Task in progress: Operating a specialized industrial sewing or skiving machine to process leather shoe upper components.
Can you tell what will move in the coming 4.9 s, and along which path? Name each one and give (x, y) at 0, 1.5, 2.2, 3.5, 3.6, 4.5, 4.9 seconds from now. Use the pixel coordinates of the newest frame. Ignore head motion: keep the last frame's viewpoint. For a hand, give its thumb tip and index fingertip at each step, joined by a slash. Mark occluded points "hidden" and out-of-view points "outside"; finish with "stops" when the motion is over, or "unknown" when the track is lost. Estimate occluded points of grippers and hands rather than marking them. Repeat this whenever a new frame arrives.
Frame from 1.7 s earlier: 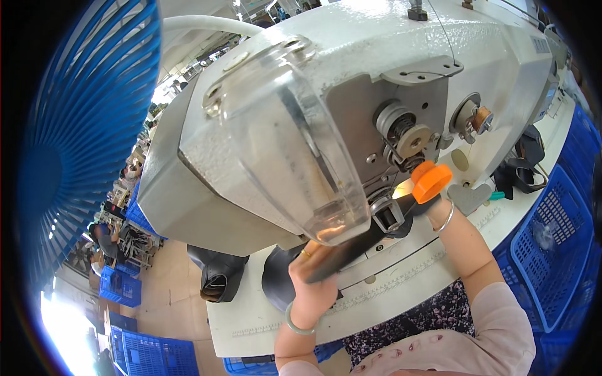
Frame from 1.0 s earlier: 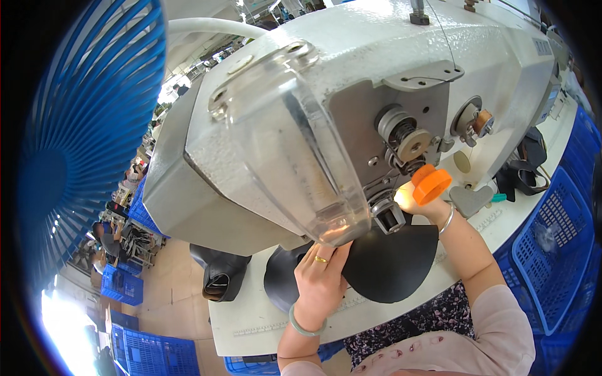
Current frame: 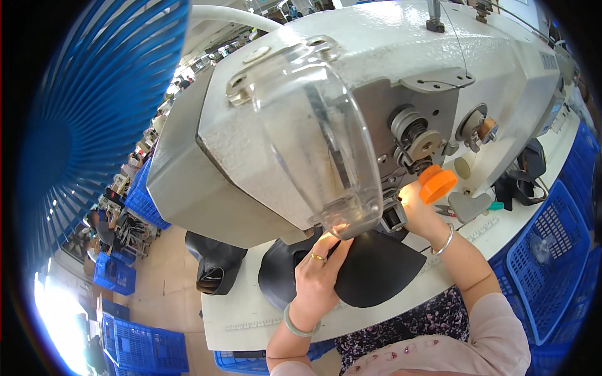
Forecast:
black leather shoe upper: (376, 266) (366, 258) (369, 259) (362, 259) (362, 261) (358, 255) (361, 255)
left hand: (341, 267)/(350, 236) (340, 271)/(347, 237) (333, 265)/(353, 236) (341, 264)/(351, 238) (342, 266)/(352, 239) (329, 262)/(349, 235) (323, 263)/(347, 235)
right hand: (379, 198)/(387, 194) (378, 203)/(388, 209) (378, 208)/(388, 218) (377, 211)/(391, 219) (377, 214)/(391, 223) (379, 208)/(385, 208) (375, 205)/(388, 213)

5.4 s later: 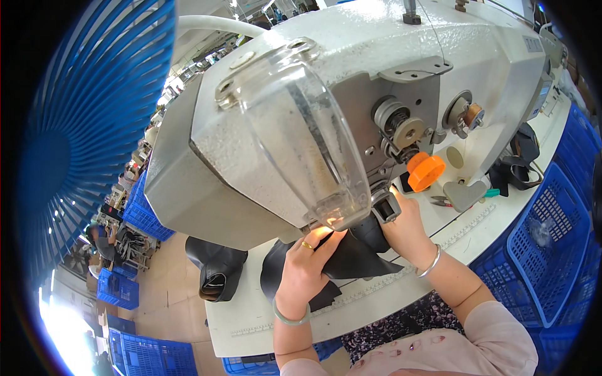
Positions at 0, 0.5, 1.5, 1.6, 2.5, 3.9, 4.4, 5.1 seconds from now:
black leather shoe upper: (359, 250) (358, 248) (367, 247) (367, 246) (365, 242) (370, 241) stops
left hand: (331, 256)/(341, 231) (331, 253)/(339, 229) (331, 264)/(350, 235) (330, 264)/(350, 234) (329, 258)/(347, 230) (342, 263)/(349, 234) (342, 257)/(347, 230) (344, 258)/(348, 234)
right hand: (370, 199)/(383, 207) (370, 197)/(382, 205) (369, 195)/(381, 202) (369, 195)/(381, 202) (368, 192)/(377, 191) (368, 201)/(374, 199) (368, 198)/(376, 195) (370, 201)/(383, 193)

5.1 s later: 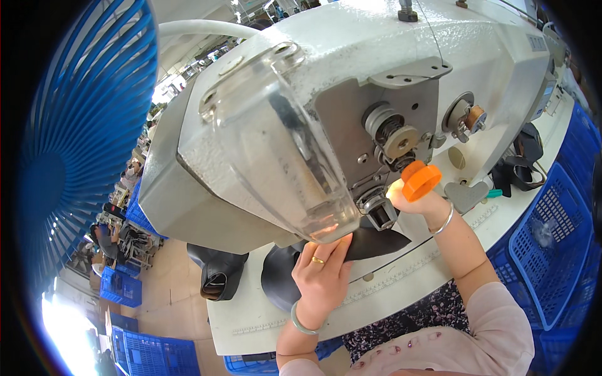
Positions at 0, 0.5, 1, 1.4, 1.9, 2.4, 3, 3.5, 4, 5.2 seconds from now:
left hand: (343, 260)/(347, 236) (341, 260)/(347, 235) (342, 256)/(348, 232) (335, 248)/(337, 233) (336, 256)/(346, 235) (327, 252)/(340, 234) (327, 250)/(337, 231) (337, 254)/(347, 231) (335, 252)/(348, 230) (332, 256)/(345, 232)
right hand: (369, 203)/(384, 195) (372, 200)/(378, 190) (371, 198)/(379, 192) (371, 202)/(391, 193) (369, 203)/(392, 193) (367, 206)/(391, 197) (371, 213)/(388, 210) (375, 218)/(395, 226) (374, 215)/(394, 228) (370, 224)/(381, 242)

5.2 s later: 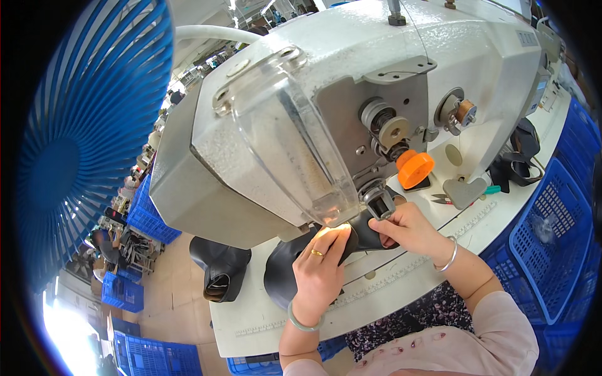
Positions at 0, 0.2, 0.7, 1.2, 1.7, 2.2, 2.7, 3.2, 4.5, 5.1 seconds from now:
left hand: (334, 254)/(345, 230) (337, 252)/(349, 229) (340, 248)/(347, 234) (336, 243)/(343, 229) (332, 240)/(338, 227) (332, 237)/(342, 227) stops
right hand: (370, 222)/(382, 240) (369, 223)/(379, 240) (367, 227)/(382, 246) (363, 221)/(377, 241) (361, 229)/(377, 229) (359, 224)/(377, 228) (360, 223)/(379, 204) (361, 219)/(376, 203) (365, 208)/(375, 206) (368, 202)/(373, 197)

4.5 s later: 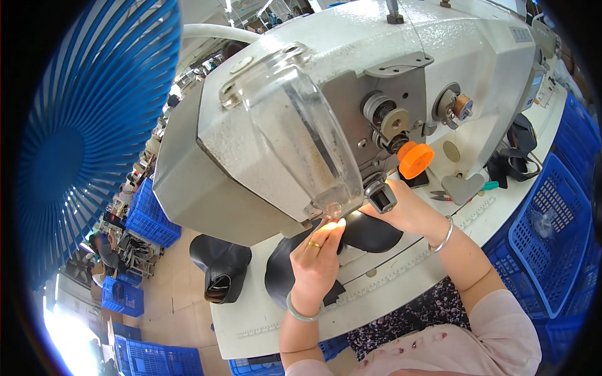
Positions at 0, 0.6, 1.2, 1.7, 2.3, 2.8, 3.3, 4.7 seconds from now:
black leather shoe upper: (369, 233) (373, 226) (363, 228) (361, 226) (360, 222) (359, 218) (357, 221) (382, 266)
left hand: (332, 236)/(341, 226) (332, 234)/(342, 225) (333, 234)/(339, 224) (334, 237)/(344, 226) (334, 236)/(342, 226) (337, 231)/(342, 225) (328, 230)/(336, 226) (375, 302)/(373, 273)
right hand: (365, 205)/(376, 203) (368, 199)/(373, 195) (372, 237)/(364, 217) (381, 224)/(362, 219) (379, 216)/(367, 216) (380, 207)/(371, 210) (378, 205)/(371, 203) (408, 321)/(404, 308)

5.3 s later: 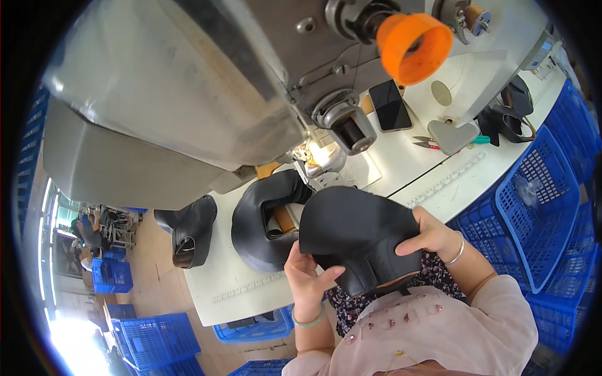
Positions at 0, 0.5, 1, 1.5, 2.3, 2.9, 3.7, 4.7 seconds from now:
black leather shoe upper: (359, 237) (354, 239) (176, 247) (183, 236) stops
black leather heel piece with tan lining: (508, 125) (508, 125) (508, 125) (508, 125) (515, 137) (379, 234) (350, 176) (358, 179)
curved black leather vamp piece: (250, 224) (250, 224) (250, 224) (250, 224) (250, 224) (250, 224) (273, 233) (331, 222)
left hand: (348, 266)/(325, 236) (339, 252)/(322, 241) (164, 250)/(163, 247) (175, 224)/(154, 228) (248, 245)/(241, 228) (363, 252)/(369, 242) (285, 205)/(279, 178) (309, 201)/(311, 178)
right hand: (396, 252)/(385, 238) (389, 258)/(376, 242) (383, 246)/(372, 237) (377, 244)/(370, 241) (500, 161)/(505, 163) (394, 225)/(365, 201) (361, 167)/(339, 170) (360, 174)/(341, 174)

